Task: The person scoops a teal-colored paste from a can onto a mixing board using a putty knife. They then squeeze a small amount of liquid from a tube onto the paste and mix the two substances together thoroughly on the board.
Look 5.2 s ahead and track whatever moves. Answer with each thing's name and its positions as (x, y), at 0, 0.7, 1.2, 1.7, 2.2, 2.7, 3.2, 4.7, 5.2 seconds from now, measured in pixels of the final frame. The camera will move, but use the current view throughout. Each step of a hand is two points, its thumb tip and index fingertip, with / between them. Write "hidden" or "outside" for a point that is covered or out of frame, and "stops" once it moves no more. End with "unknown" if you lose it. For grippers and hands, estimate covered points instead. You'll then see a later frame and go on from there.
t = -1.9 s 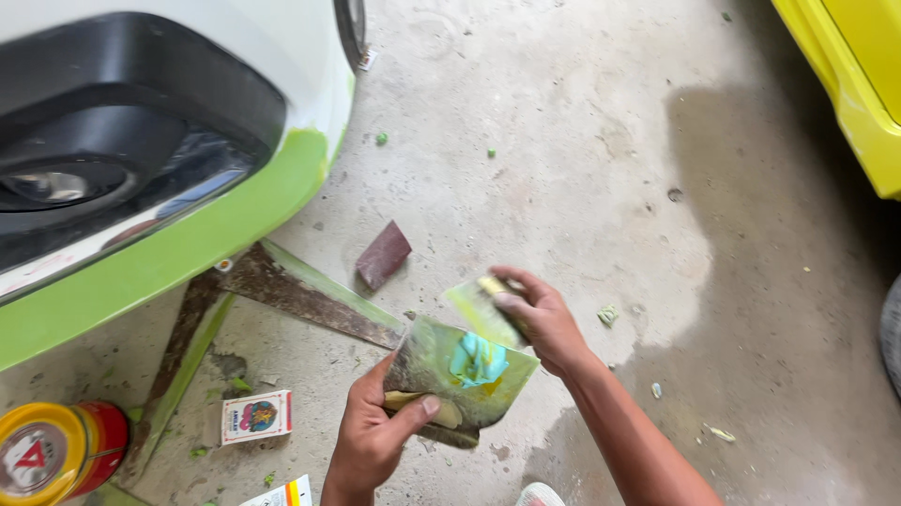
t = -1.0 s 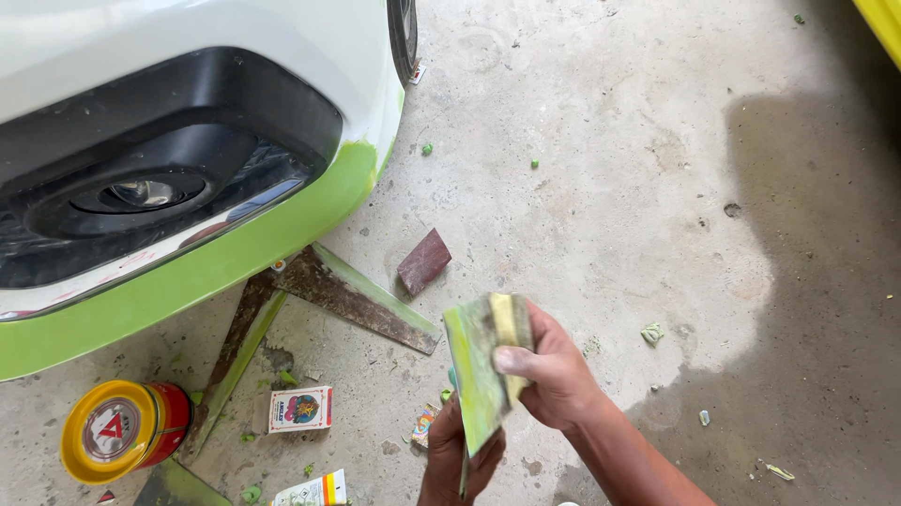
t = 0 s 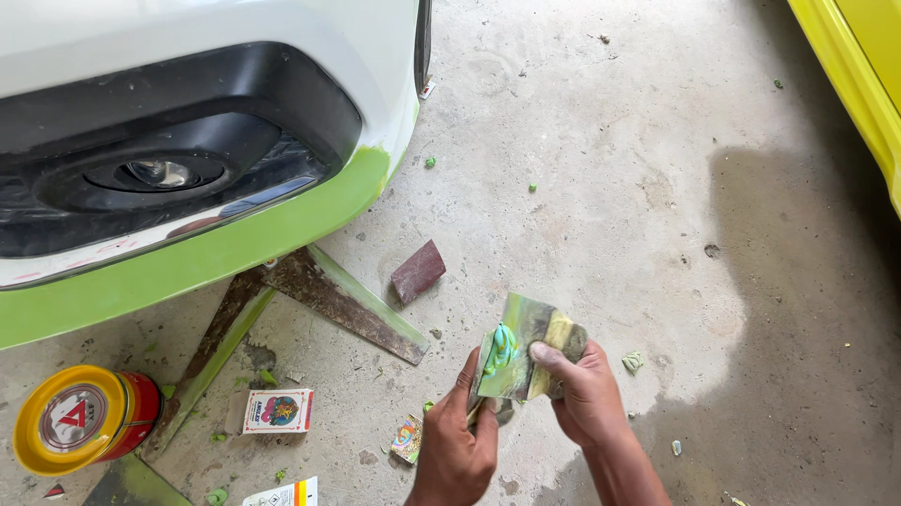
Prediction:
metal mixing board with paste: (486, 377) (492, 397) (443, 347) (450, 359) (450, 357) (471, 376) (481, 373) (464, 357) (462, 369)
putty knife with yellowish grip: (535, 349) (548, 330) (490, 363) (503, 366) (531, 350) (556, 314) (529, 345) (510, 352) (556, 351)
left hand: (492, 404)/(477, 346) (476, 413)/(479, 381) (460, 376)/(442, 339) (457, 380)/(443, 344) (451, 378)/(447, 349) (462, 400)/(457, 364) (485, 405)/(463, 340) (463, 379)/(461, 339) (456, 386)/(455, 350)
right hand: (534, 351)/(534, 333) (561, 329)/(542, 328) (520, 385)/(485, 353) (527, 380)/(496, 353) (551, 373)/(525, 352) (566, 321)/(554, 315) (528, 339)/(528, 338) (523, 378)/(508, 350) (568, 371)/(554, 364)

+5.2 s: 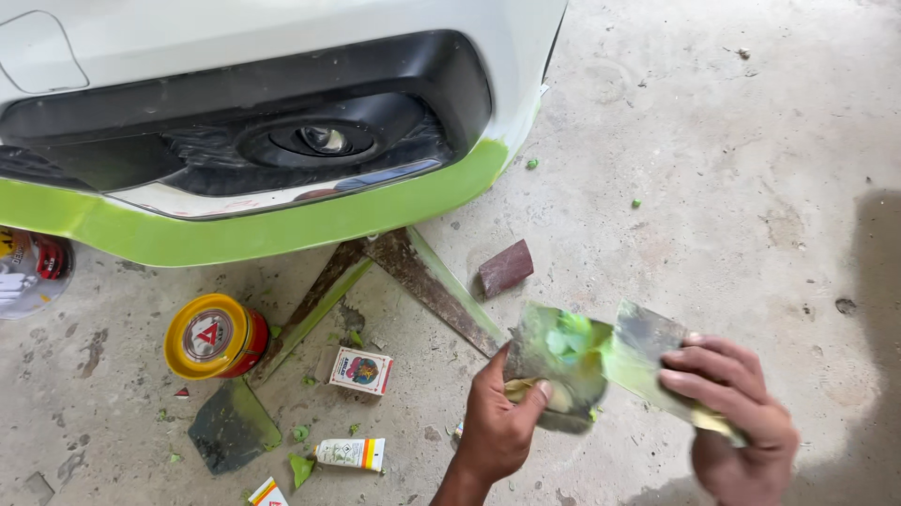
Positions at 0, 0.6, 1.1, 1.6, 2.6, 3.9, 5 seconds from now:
metal mixing board with paste: (558, 365) (552, 364) (583, 381) (591, 411) (299, 440) (297, 426) (330, 398)
putty knife with yellowish grip: (664, 368) (698, 335) (643, 363) (645, 351) (315, 384) (313, 372) (355, 358)
left hand: (549, 380)/(552, 345) (545, 385)/(543, 351) (581, 408)/(579, 354) (572, 419)/(580, 404) (307, 468)/(278, 436) (303, 450)/(282, 428) (342, 424)/(302, 391)
right hand: (674, 391)/(661, 381) (692, 351)/(697, 336) (652, 370)/(650, 368) (657, 362)/(632, 354) (470, 227)/(432, 206) (532, 207)/(484, 185) (516, 215)/(476, 204)

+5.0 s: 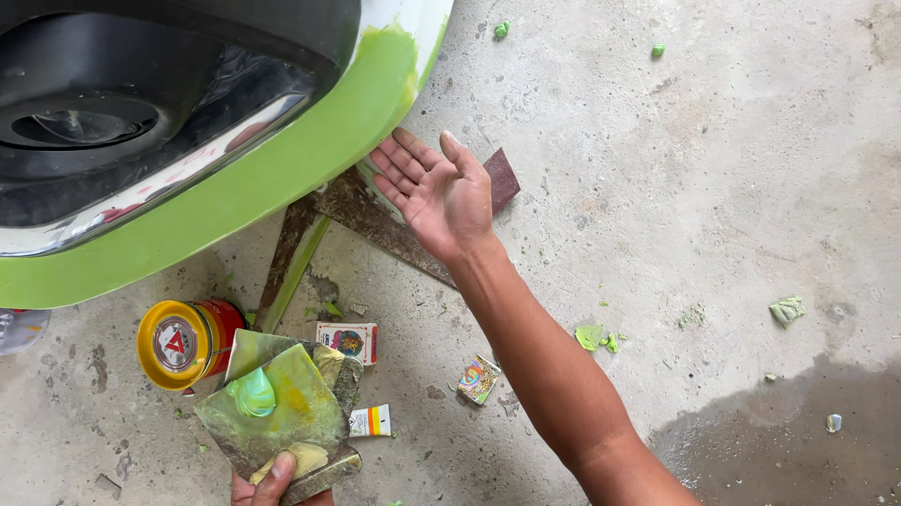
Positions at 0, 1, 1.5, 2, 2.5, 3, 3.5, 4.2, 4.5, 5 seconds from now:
metal mixing board with paste: (276, 422) (462, 333) (488, 342) (517, 352) (478, 390) (555, 399) (560, 449) (509, 375) stops
putty knife with yellowish grip: (298, 365) (431, 259) (493, 289) (557, 321) (624, 353) (667, 395) (654, 392) (583, 395) (599, 409) (626, 403)
left hand: (288, 455)/(247, 417) (455, 370)/(431, 325) unknown

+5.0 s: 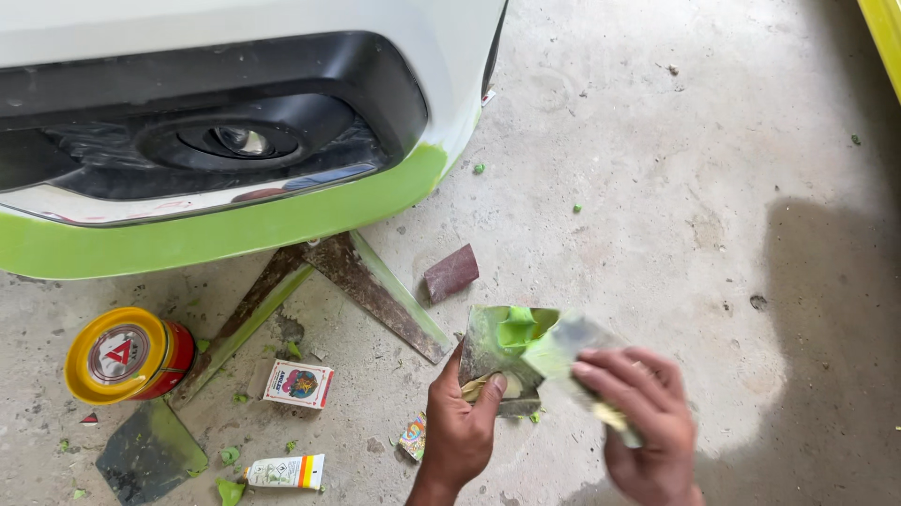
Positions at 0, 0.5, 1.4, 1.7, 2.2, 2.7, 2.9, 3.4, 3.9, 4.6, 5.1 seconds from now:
metal mixing board with paste: (504, 360) (533, 390) (538, 378) (540, 395) (539, 402) (510, 359) (510, 356) (510, 365) (514, 370) (529, 387) (532, 381)
putty knife with yellowish grip: (581, 368) (631, 338) (586, 368) (631, 382) (607, 341) (564, 365) (565, 367) (598, 368) (654, 332) (616, 380) (638, 342)
left hand: (503, 377)/(497, 336) (520, 410)/(517, 372) (538, 409)/(523, 341) (535, 411)/(542, 373) (523, 418)/(526, 386) (510, 378)/(511, 339) (510, 378)/(506, 337) (509, 382)/(504, 342) (509, 391)/(505, 352) (533, 406)/(535, 364) (521, 404)/(522, 370)
right hand: (597, 398)/(577, 372) (635, 343)/(619, 338) (587, 363)/(583, 363) (630, 392)/(617, 393) (626, 353)/(602, 345) (574, 390)/(562, 354) (571, 389)/(558, 357) (619, 398)/(592, 371) (650, 352)/(652, 342) (642, 398)/(622, 379) (632, 347)/(616, 327)

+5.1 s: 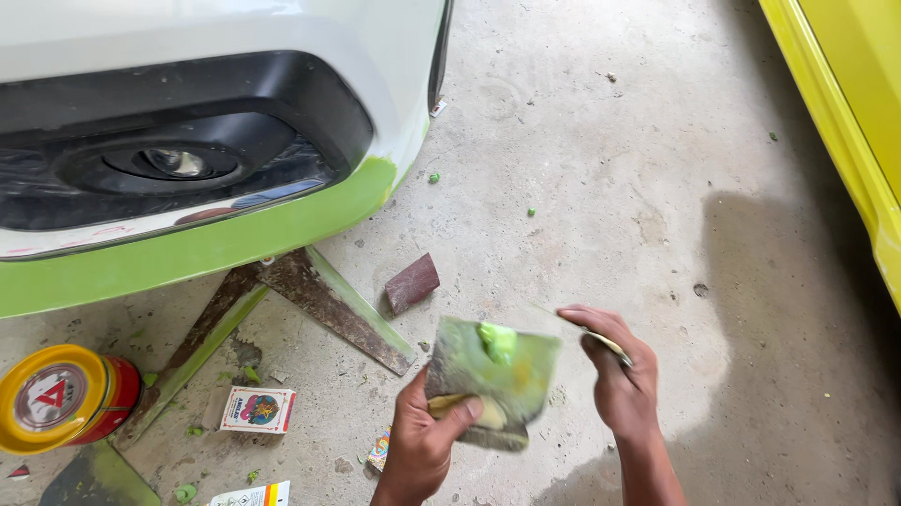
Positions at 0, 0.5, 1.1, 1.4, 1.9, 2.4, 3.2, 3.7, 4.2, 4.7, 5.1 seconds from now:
metal mixing board with paste: (490, 381) (473, 359) (465, 361) (505, 400) (480, 376) (492, 378) (500, 389) (480, 364) (468, 362) (498, 401) (485, 394)
putty knife with yellowish grip: (586, 335) (515, 361) (529, 374) (565, 350) (569, 364) (553, 357) (582, 341) (526, 367) (512, 365) (561, 356) (583, 361)
left hand: (481, 404)/(481, 371) (478, 383)/(468, 341) (466, 385)/(459, 344) (491, 418)/(495, 382) (473, 396)/(464, 353) (496, 403)/(480, 342) (487, 409)/(490, 373) (478, 385)/(475, 345) (476, 389)/(466, 344) (484, 418)/(487, 375) (470, 411)/(470, 369)
right hand: (581, 339)/(565, 322) (536, 387)/(516, 354) (552, 395)/(533, 373) (586, 358)/(558, 356) (571, 363)/(568, 360) (555, 355)/(555, 357) (587, 347)/(570, 337) (540, 387)/(526, 355) (536, 389)/(515, 360) (588, 361)/(560, 362) (582, 372)/(572, 355)

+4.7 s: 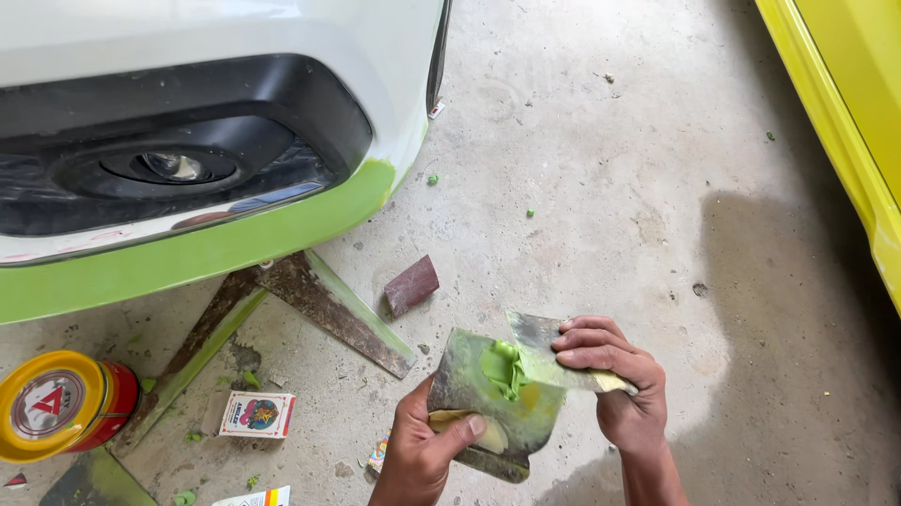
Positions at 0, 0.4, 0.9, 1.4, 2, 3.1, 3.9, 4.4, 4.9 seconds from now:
metal mixing board with paste: (497, 401) (484, 394) (472, 393) (483, 393) (468, 379) (445, 435) (427, 374) (449, 400) (448, 400)
putty knife with yellowish grip: (560, 354) (582, 359) (563, 373) (574, 355) (577, 350) (489, 380) (502, 345) (493, 357) (506, 358)
left hand: (483, 418)/(486, 375) (469, 411)/(468, 369) (456, 410)/(458, 372) (477, 408)/(486, 378) (461, 398)/(455, 363) (447, 422)/(478, 417) (428, 400)/(398, 347) (454, 414)/(443, 354) (447, 416)/(450, 377)
right hand: (587, 360)/(559, 361) (581, 370)/(571, 354) (568, 363)/(546, 359) (580, 345)/(575, 336) (578, 360)/(580, 354) (496, 371)/(497, 342) (508, 342)/(517, 337) (500, 357)/(507, 349) (515, 370)/(506, 373)

